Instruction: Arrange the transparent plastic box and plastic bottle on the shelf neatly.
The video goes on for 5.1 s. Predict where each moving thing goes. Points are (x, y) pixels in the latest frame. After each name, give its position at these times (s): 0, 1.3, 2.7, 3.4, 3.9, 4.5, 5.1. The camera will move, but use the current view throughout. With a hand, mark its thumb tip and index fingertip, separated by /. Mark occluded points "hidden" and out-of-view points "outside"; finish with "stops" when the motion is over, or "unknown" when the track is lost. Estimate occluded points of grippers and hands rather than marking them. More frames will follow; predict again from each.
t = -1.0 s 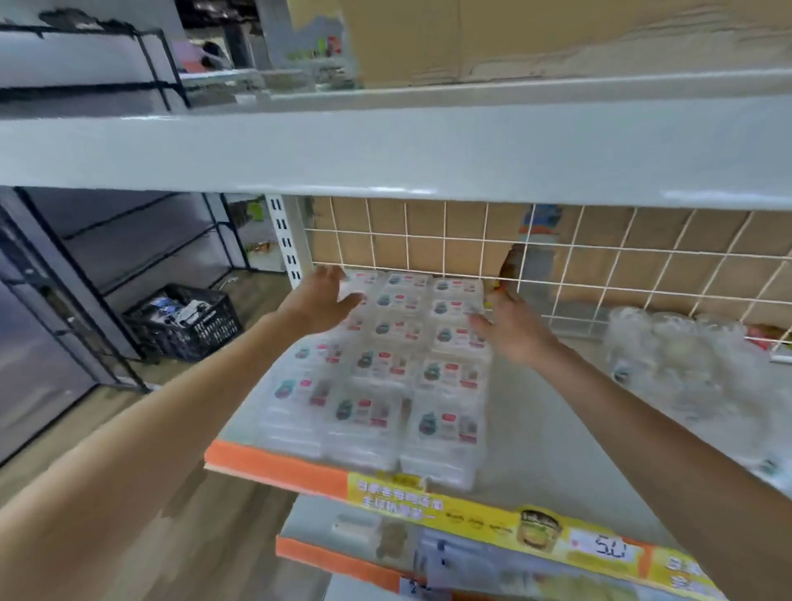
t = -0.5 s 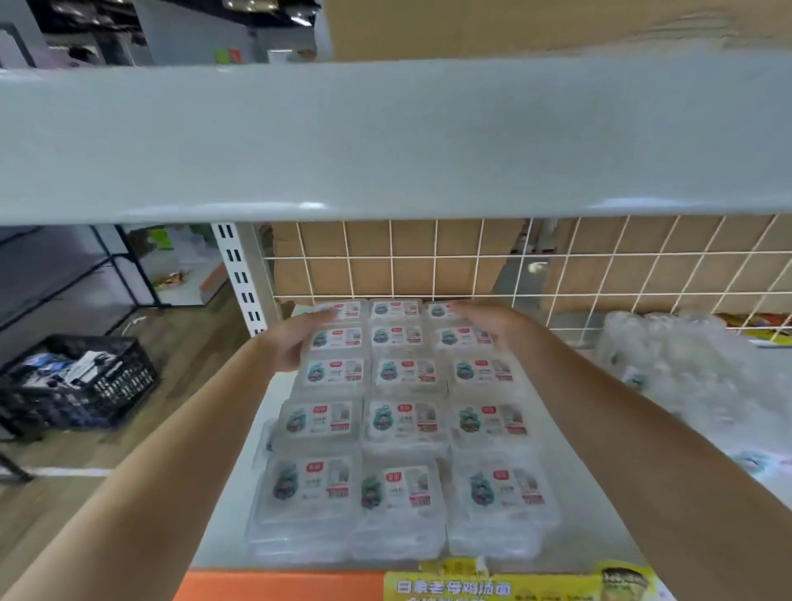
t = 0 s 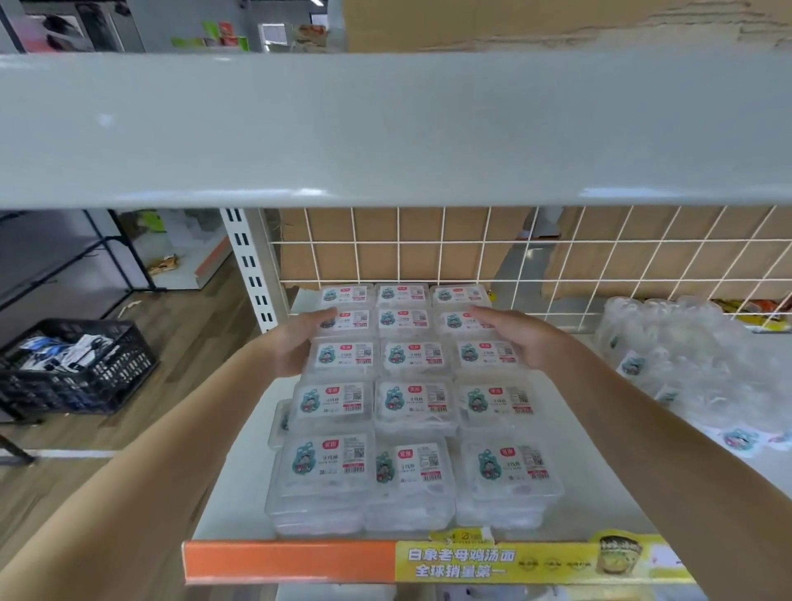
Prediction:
left hand: (343, 313)/(355, 327) (297, 426)/(336, 424) (326, 500)/(308, 418) (330, 420)/(309, 365) (398, 481)/(371, 378) (342, 535)/(316, 401) (310, 519)/(294, 453)
right hand: (463, 311)/(460, 327) (516, 416)/(492, 425) (349, 486)/(356, 429) (431, 418)/(416, 367) (428, 513)/(417, 415) (441, 533)/(447, 406) (496, 524)/(514, 431)

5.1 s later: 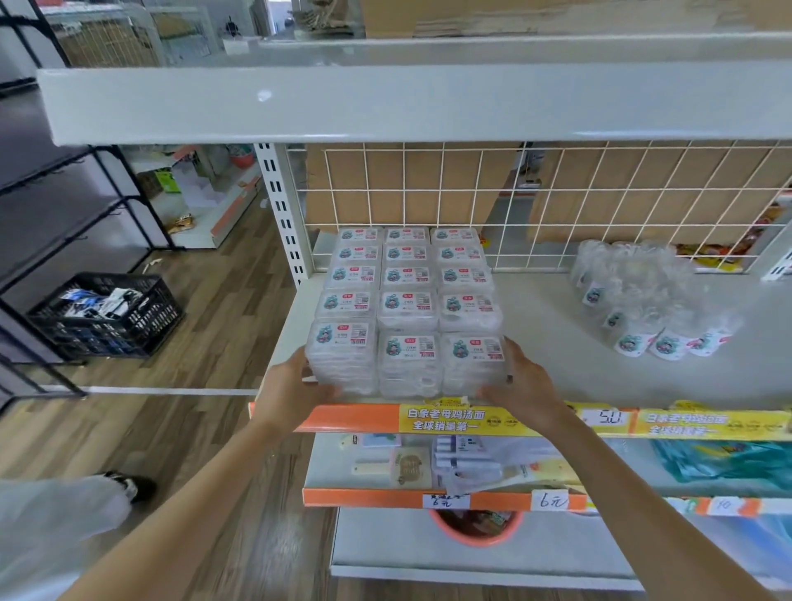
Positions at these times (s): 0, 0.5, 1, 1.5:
left hand: (338, 388)/(324, 346) (322, 291)/(358, 303) (339, 277)/(349, 286) (340, 367)/(328, 296)
right hand: (470, 392)/(489, 333) (484, 297)/(463, 311) (485, 285)/(467, 293) (474, 308)/(494, 289)

